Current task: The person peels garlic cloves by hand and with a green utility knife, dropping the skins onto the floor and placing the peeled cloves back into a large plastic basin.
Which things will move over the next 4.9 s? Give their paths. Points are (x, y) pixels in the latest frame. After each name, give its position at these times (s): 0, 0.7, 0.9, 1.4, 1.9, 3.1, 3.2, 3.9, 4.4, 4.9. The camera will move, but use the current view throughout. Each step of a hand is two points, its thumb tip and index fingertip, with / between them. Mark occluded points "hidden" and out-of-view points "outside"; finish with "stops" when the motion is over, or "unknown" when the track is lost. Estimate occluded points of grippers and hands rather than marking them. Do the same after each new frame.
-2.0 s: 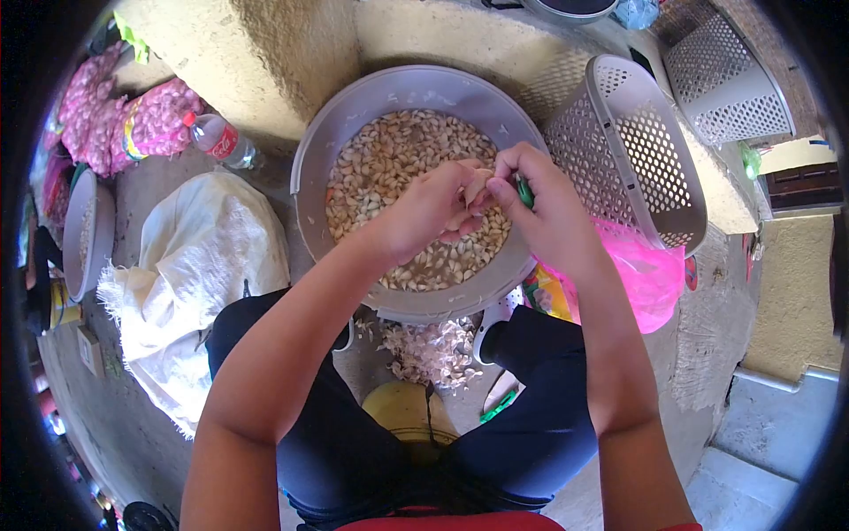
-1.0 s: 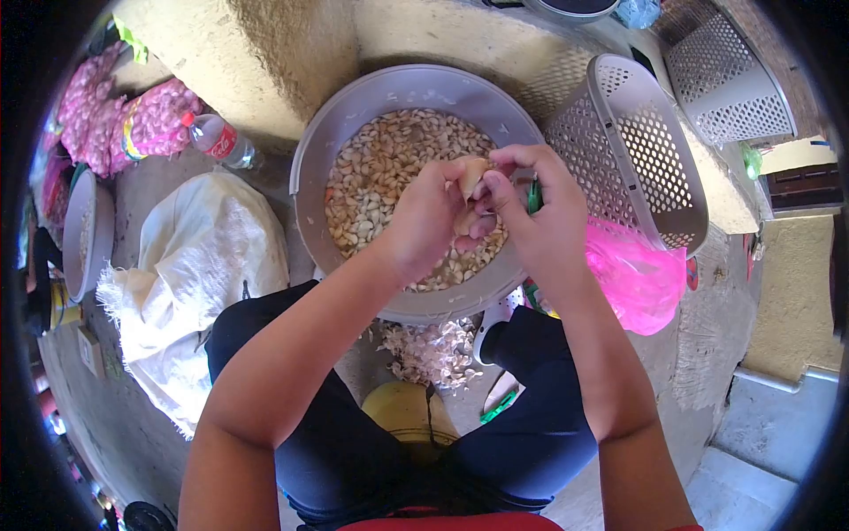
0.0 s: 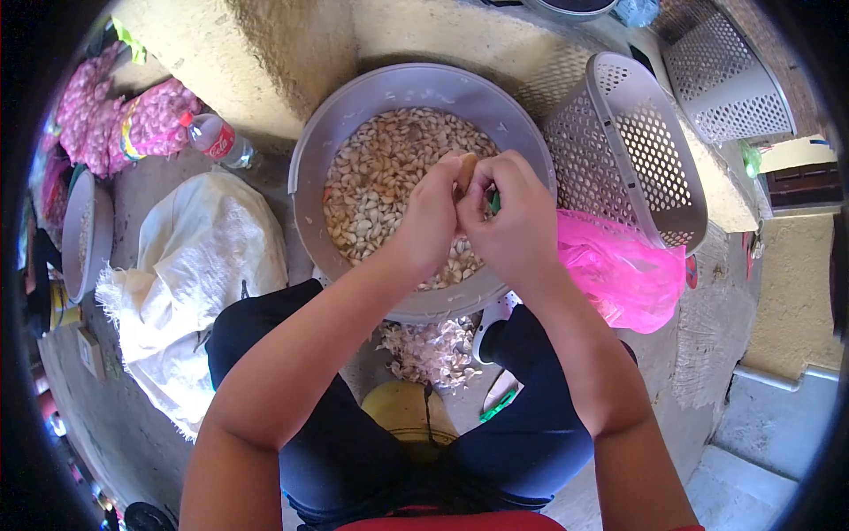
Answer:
green utility knife: (495, 203) (538, 248) (485, 286) (547, 243) (531, 245) (531, 247) (528, 247) (523, 239) stops
large garlic clove: (466, 171) (445, 154) (442, 147) (474, 157) (499, 168) (491, 175) (490, 172) (502, 163) (503, 168) (505, 171)
left hand: (453, 160)/(478, 178) (441, 144)/(447, 173) (440, 138)/(445, 168) (464, 140)/(495, 171) (487, 162)/(502, 195) (484, 161)/(480, 167) (484, 159)/(481, 166) (485, 165)/(483, 180) (492, 176)/(480, 173) (490, 175)/(483, 183)
right hand: (469, 194)/(481, 183) (502, 199)/(503, 204) (462, 307)/(461, 297) (500, 183)/(491, 169) (488, 190)/(490, 164) (486, 193)/(489, 174) (485, 190)/(489, 175) (494, 167)/(497, 156) (499, 169)/(506, 159) (507, 172)/(501, 162)

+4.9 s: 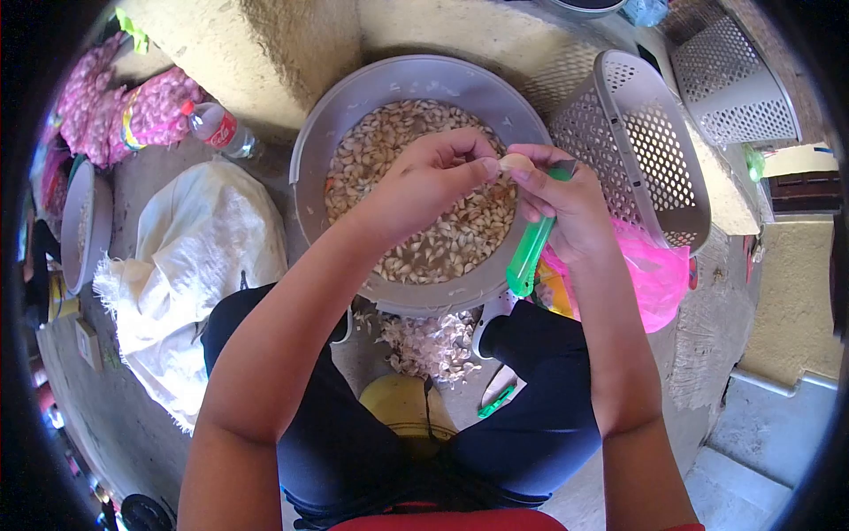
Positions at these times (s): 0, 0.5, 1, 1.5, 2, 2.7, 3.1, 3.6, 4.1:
green utility knife: (536, 234) (538, 235) (533, 237) (533, 239) (528, 237) (538, 237) (553, 264) (632, 227) (527, 197)
large garlic clove: (515, 165) (511, 163) (510, 167) (501, 164) (503, 162) (532, 140) (485, 194) hidden hidden
left hand: (500, 168)/(493, 176) (495, 156)/(493, 163) (495, 159)/(489, 164) (498, 161)/(492, 169) (496, 149)/(494, 162) (495, 170)/(490, 174) (469, 247)/(459, 243) (489, 221)/(484, 225) (473, 163)/(477, 164)
right hand: (518, 165)/(511, 155) (516, 166)/(510, 155) (514, 170)/(506, 156) (492, 177)/(499, 159) (497, 177)/(496, 151) (536, 153)/(525, 133) (483, 210)/(489, 192) (645, 136)/(665, 132) (492, 190)/(491, 172)

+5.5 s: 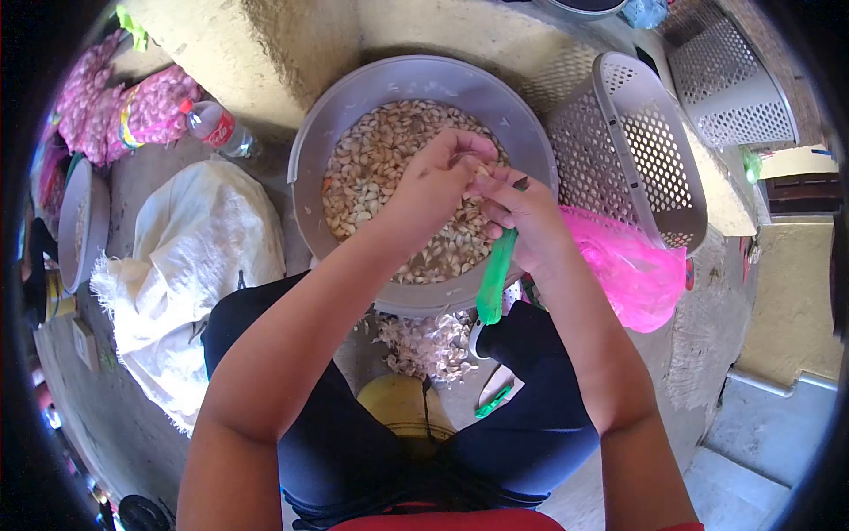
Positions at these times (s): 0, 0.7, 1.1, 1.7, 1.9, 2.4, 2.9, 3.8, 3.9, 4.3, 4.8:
green utility knife: (501, 255) (521, 242) (521, 242) (527, 234) (526, 234) (533, 228) (514, 248) (513, 248) (512, 248) (505, 248) (516, 238)
pale garlic clove: (480, 174) (494, 174) (489, 171) (494, 169) (491, 174) (476, 167) (476, 173) hidden hidden hidden (493, 158)
small garlic clove: hidden hidden hidden (500, 155) (499, 152) (515, 143) (491, 158) (504, 154) (506, 156) (501, 160) (520, 148)
left hand: (478, 161)/(488, 153) (490, 172)/(487, 162) (490, 176)/(485, 153) (492, 170)/(485, 151) (487, 173)/(485, 153) (477, 163)/(478, 152) (480, 156)/(477, 146) (487, 169)/(489, 156) (485, 172)/(486, 162) (478, 177)/(484, 170) (476, 146)/(484, 146)
right hand: (483, 176)/(479, 174) (499, 161)/(494, 170) (497, 162)/(494, 172) (500, 162)/(497, 165) (498, 160)/(500, 159) (515, 150)/(514, 151) (491, 165)/(485, 171) (509, 158)/(497, 164) (506, 160)/(497, 165) (499, 168)/(492, 171) (514, 158)/(506, 154)

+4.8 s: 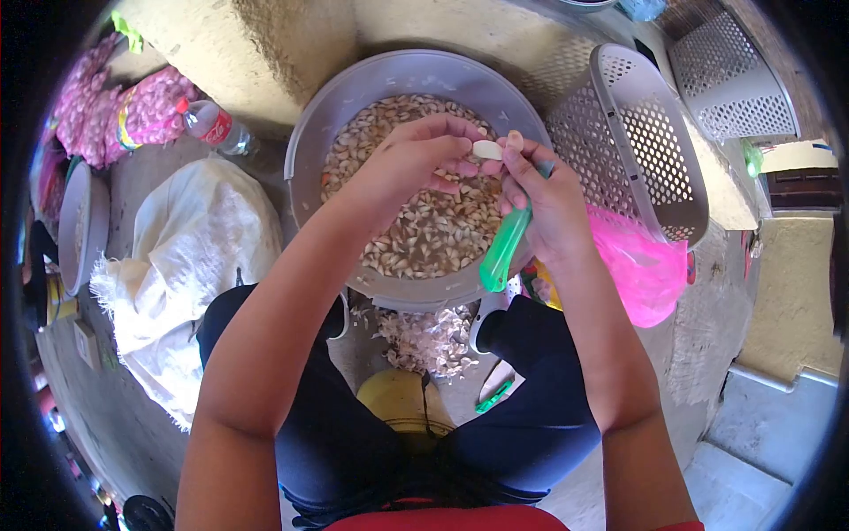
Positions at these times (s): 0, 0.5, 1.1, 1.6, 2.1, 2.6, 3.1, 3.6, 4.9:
green utility knife: (512, 231) (517, 230) (625, 197) (537, 221) (536, 223) (522, 233) (525, 225) hidden (531, 246)
small garlic clove: (515, 139) (515, 140) (664, 139) (486, 152) (489, 157) (491, 152) (490, 150) (480, 151) (461, 130)
left hand: (469, 138)/(478, 138) (452, 120)/(464, 127) (453, 123)/(463, 137) (474, 152)/(473, 147) (477, 165)/(480, 151) (470, 160)/(473, 148) (477, 153)/(477, 155) (478, 153)/(475, 154) (460, 124)/(463, 120)
right hand: (509, 149)/(501, 145) (510, 145)/(499, 144) (659, 137)/(653, 137) (496, 155)/(489, 148) (500, 155)/(491, 157) (505, 152)/(491, 157) (497, 153)/(492, 159) (488, 156)/(495, 158) (481, 178)/(482, 168)

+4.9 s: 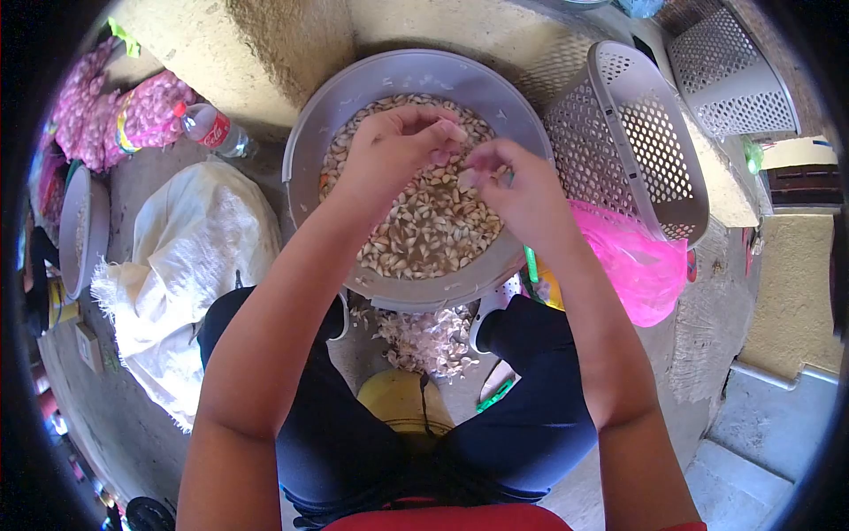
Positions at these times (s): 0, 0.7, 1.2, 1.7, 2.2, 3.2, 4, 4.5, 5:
green utility knife: (527, 247) (517, 310) (497, 235) (506, 245) (496, 244) (501, 232) stops
small garlic clove: (455, 131) (439, 123) (453, 142) (462, 150) (460, 153) (466, 152) (471, 148) (477, 149) (484, 142)
left hand: (453, 125)/(457, 121) (442, 135)/(452, 116) (454, 155)/(471, 138) (453, 146)/(454, 132) (452, 148)/(444, 144) (461, 143)/(452, 154) (463, 142)/(464, 152) (469, 151)/(462, 161) (478, 153)/(470, 154)
right hand: (475, 179)/(476, 169) (415, 311)/(416, 304) (460, 157)/(467, 148) (464, 162)/(472, 158) (461, 168)/(465, 155) (472, 165)/(465, 157) (479, 156)/(474, 149) (484, 145)/(476, 147) (498, 141)/(487, 145)

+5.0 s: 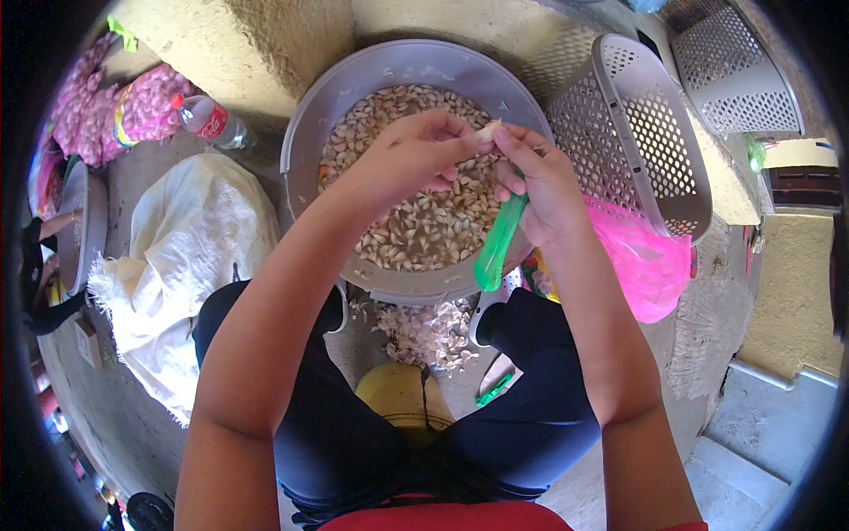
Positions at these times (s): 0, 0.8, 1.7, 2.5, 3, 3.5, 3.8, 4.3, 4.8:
green utility knife: (505, 226) (517, 216) (508, 215) (514, 233) (522, 225) (524, 222) (527, 226) (527, 227) (511, 236)
small garlic clove: (488, 131) (481, 135) (501, 118) (488, 146) (481, 138) (485, 141) (488, 143) (494, 151) (493, 162)
left hand: (481, 142)/(473, 144) (465, 146)/(465, 131) (477, 174)/(477, 161) (477, 159)/(478, 144) (476, 140)/(469, 136) (475, 147)/(468, 140) (476, 145)/(473, 143) (479, 145)/(479, 150) (476, 152)/(479, 158)
right hand: (502, 131)/(491, 134) (485, 150)/(488, 139) (504, 126)/(508, 125) (497, 142)/(484, 160) (484, 143)/(481, 143) (494, 148)/(495, 150) (496, 155)/(504, 156) (493, 152)/(509, 161) (500, 163)/(514, 167)

